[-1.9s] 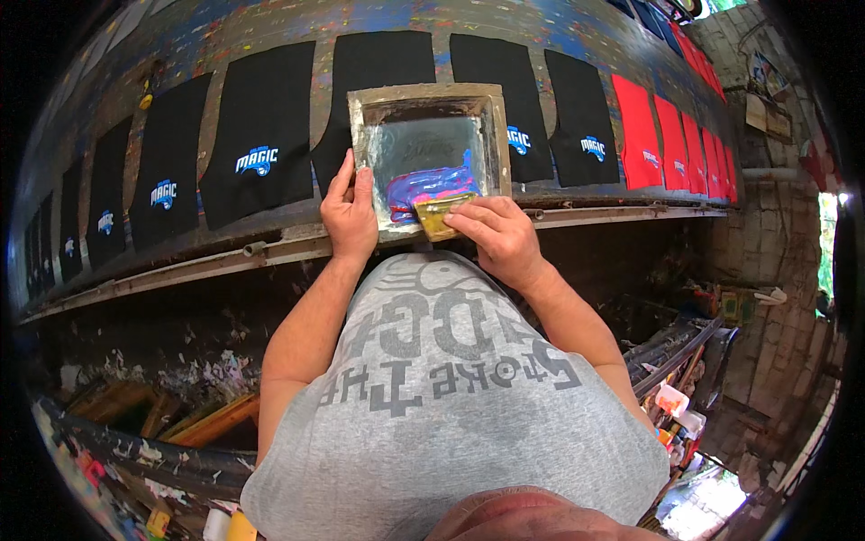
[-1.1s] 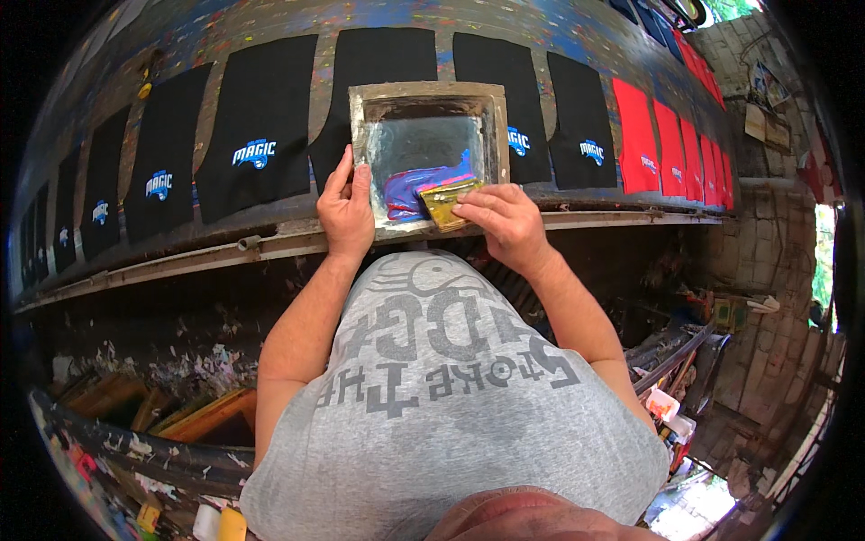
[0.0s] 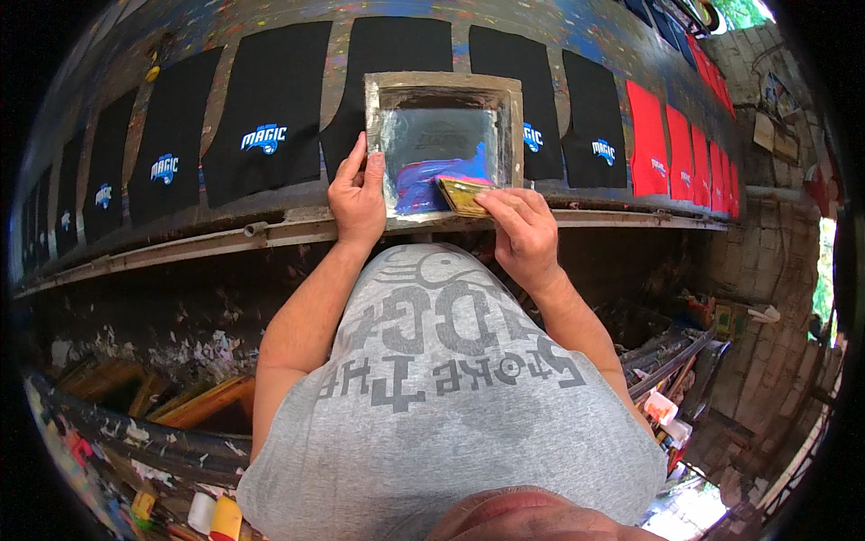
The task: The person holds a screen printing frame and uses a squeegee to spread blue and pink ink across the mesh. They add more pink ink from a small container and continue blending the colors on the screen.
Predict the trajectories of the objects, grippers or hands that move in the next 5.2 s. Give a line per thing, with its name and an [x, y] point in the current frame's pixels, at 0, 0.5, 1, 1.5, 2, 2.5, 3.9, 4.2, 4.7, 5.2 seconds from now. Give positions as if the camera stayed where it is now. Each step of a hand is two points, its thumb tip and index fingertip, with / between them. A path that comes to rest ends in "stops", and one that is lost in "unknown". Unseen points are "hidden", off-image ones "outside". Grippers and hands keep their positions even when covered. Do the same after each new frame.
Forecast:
yellow wooden squeegee: [466, 196] [443, 199] [450, 207] [450, 186] [455, 199] [466, 206] [451, 208] [455, 205] [464, 196] [450, 205]
right hand: [497, 212]/[481, 194] [475, 216]/[457, 200] [480, 213]/[456, 198] [482, 201]/[460, 184] [486, 203]/[467, 191] [496, 219]/[476, 204] [473, 221]/[453, 207] [480, 215]/[465, 203] [491, 215]/[476, 201] [475, 215]/[453, 200]

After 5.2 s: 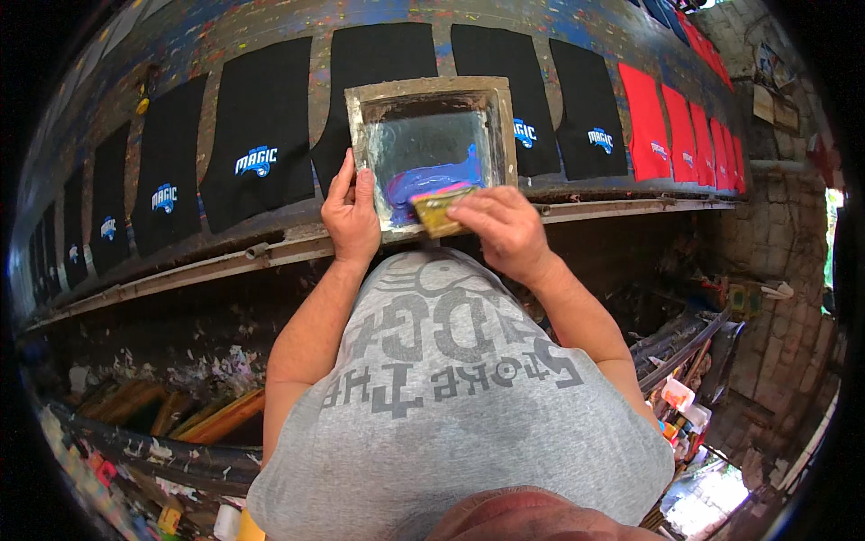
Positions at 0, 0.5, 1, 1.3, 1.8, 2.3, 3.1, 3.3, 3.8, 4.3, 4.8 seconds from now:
wooden screen printing frame: [432, 156] [431, 154] [432, 156] [432, 155] [433, 156] [433, 155] [432, 155] [432, 154] [412, 136] [365, 142] [291, 142]
yellow wooden squeegee: [445, 212] [430, 210] [439, 221] [448, 215] [445, 219] [450, 197] [449, 210] [455, 209] [441, 207] [391, 219] [341, 206]
left hand: [367, 171]/[352, 148] [366, 171]/[351, 148] [367, 170]/[352, 148] [366, 171]/[351, 148] [367, 170]/[351, 148] [368, 170]/[352, 149] [366, 169]/[351, 146] [364, 170]/[350, 148] [328, 162]/[312, 138] [285, 186]/[277, 164] [220, 199]/[211, 178]
right hand: [471, 220]/[447, 208] [462, 225]/[443, 212] [466, 229]/[445, 219] [479, 226]/[453, 217] [471, 232]/[453, 218] [482, 210]/[460, 196] [482, 222]/[458, 210] [483, 223]/[466, 211] [468, 236]/[449, 218] [425, 258]/[419, 236] [461, 220]/[465, 225]

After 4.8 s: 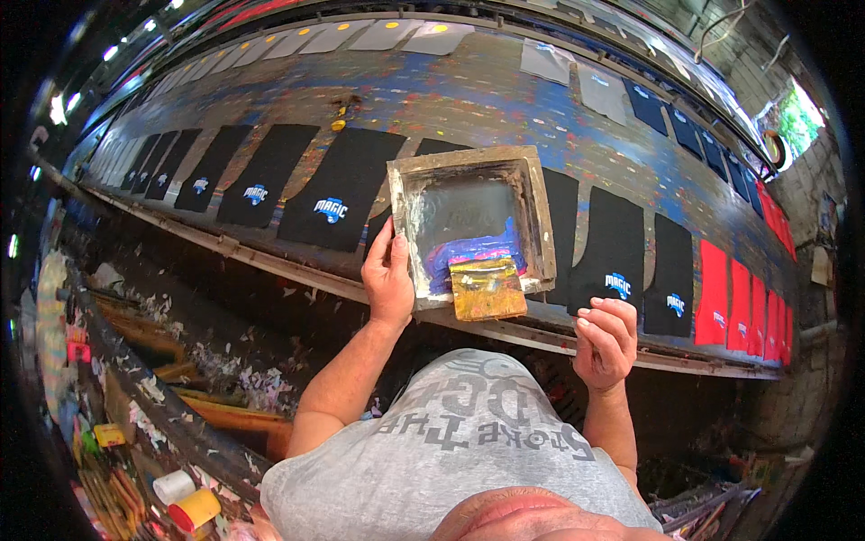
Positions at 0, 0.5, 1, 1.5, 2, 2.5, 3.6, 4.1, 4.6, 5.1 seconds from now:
wooden screen printing frame: [470, 226] [436, 221] [419, 224] [422, 224] [436, 227] [441, 224] [528, 253] [550, 254] [547, 259] [542, 262]
yellow wooden squeegee: [487, 289] [456, 281] [443, 284] [443, 285] [452, 288] [455, 288] [544, 308] [544, 328] [566, 317] [559, 331]
left hand: [400, 236]/[395, 217] [363, 233]/[358, 213] [347, 242]/[343, 222] [349, 238]/[347, 218] [363, 237]/[360, 218] [367, 232]/[365, 213] [465, 253]/[453, 223] [496, 259]/[483, 226] [487, 262]/[476, 230] [479, 261]/[467, 230]
right hand: [579, 322]/[582, 325] [400, 459]/[408, 439] [316, 512]/[308, 495] [354, 530]/[344, 521] [281, 480]/[274, 464] [303, 484]/[287, 471] [569, 329]/[560, 309] [557, 355]/[557, 332] [582, 337]/[581, 318] [572, 349]/[570, 330]

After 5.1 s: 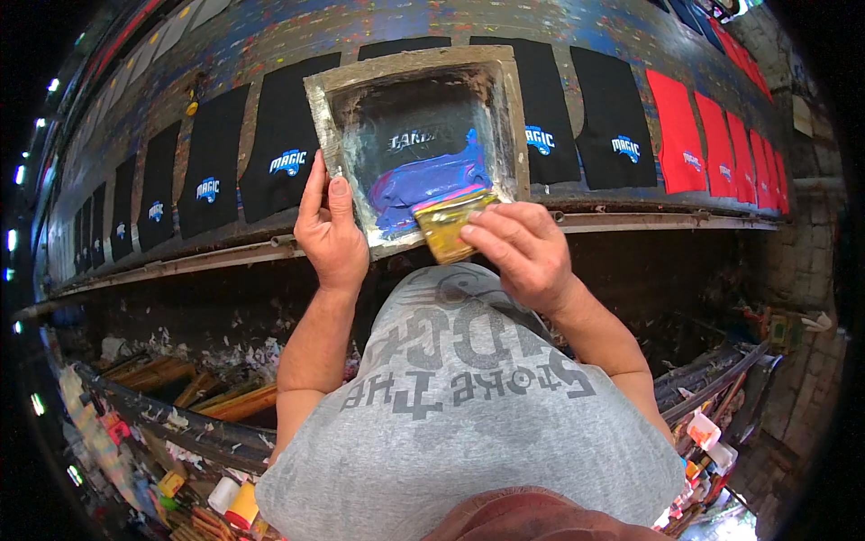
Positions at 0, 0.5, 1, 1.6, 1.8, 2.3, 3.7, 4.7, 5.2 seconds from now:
wooden screen printing frame: [420, 146] [419, 147] [422, 151] [426, 159] [426, 155] [440, 144] [510, 181] [360, 114] [375, 127]
yellow wooden squeegee: [456, 223] [447, 211] [449, 214] [453, 239] [451, 223] [475, 228] [476, 263] [385, 181] [405, 191]
left hand: [339, 179]/[321, 150] [337, 178]/[319, 151] [343, 182]/[325, 154] [351, 189]/[333, 160] [349, 185]/[330, 157] [354, 176]/[337, 146] [425, 133]/[441, 107] [310, 139]/[296, 119] [334, 154]/[318, 139]
right hand: [483, 240]/[467, 219] [479, 240]/[459, 219] [488, 230]/[464, 212] [496, 242]/[470, 226] [487, 244]/[466, 224] [502, 255]/[488, 232] [467, 301]/[473, 277] [430, 172]/[453, 134] [430, 175]/[454, 134]

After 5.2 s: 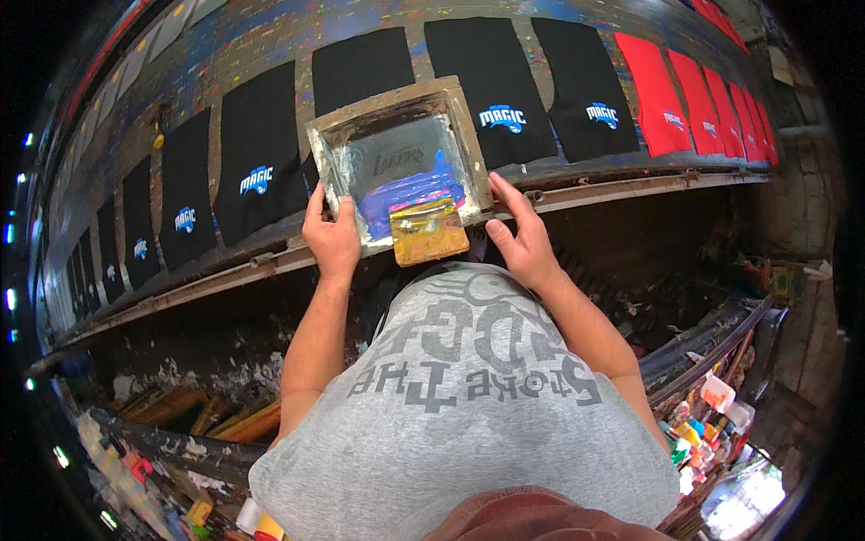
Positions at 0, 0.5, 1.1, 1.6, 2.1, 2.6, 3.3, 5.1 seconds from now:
yellow wooden squeegee: [428, 231] [427, 207] [415, 224] [411, 238] [429, 213] [421, 233] [419, 217] [433, 232]
left hand: [346, 197]/[323, 179] [345, 189]/[333, 167] stops
right hand: [476, 222]/[490, 175] [463, 220]/[439, 200] [442, 237]/[420, 220] [433, 255]/[410, 236] [458, 233]/[435, 215] [443, 247]/[425, 230] [439, 238]/[420, 221] [456, 250]/[433, 232]

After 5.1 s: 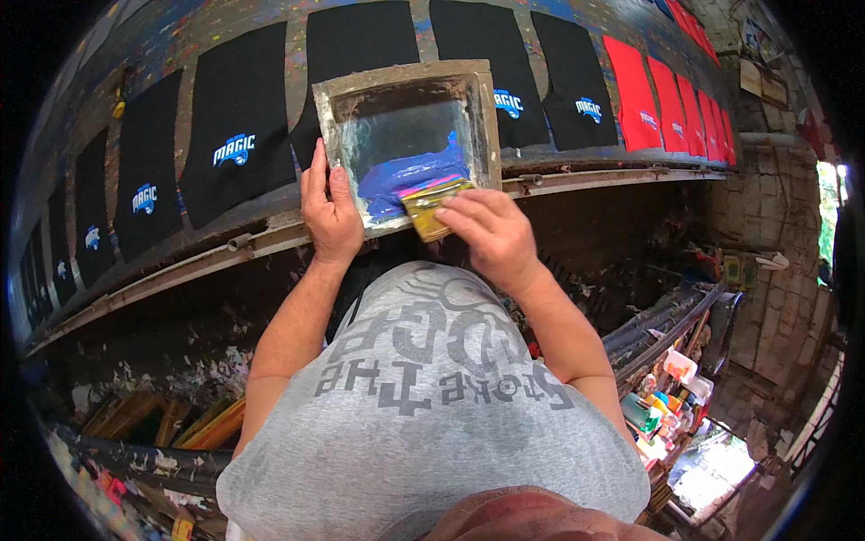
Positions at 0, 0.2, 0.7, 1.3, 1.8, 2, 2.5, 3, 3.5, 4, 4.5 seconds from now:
wooden screen printing frame: [408, 145] [408, 140] [408, 139] [409, 139] [406, 136] [406, 144] [448, 146] [540, 183] [634, 270] [600, 405] [548, 429]
yellow wooden squeegee: [437, 208] [441, 200] [500, 162] [490, 159] [489, 160] [486, 170] [455, 240] [540, 253] [589, 289] [584, 386] [537, 403]
left hand: [337, 167]/[321, 140] [337, 162]/[320, 135] [339, 161]/[323, 134] [356, 158]/[326, 131] [357, 160]/[325, 130] [352, 158]/[325, 125] [376, 151]/[358, 108] [493, 147]/[496, 119] [634, 228]/[641, 208] [621, 370]/[635, 374] [569, 407]/[576, 414]
right hand: [458, 227]/[439, 209] [473, 216]/[453, 200] [510, 181]/[521, 159] [492, 168]/[512, 147] [497, 162]/[508, 146] [505, 173]/[505, 161] [467, 275]/[463, 254] [511, 288]/[524, 267] [625, 355]/[650, 363] [547, 426]/[551, 436] [513, 430]/[501, 439]

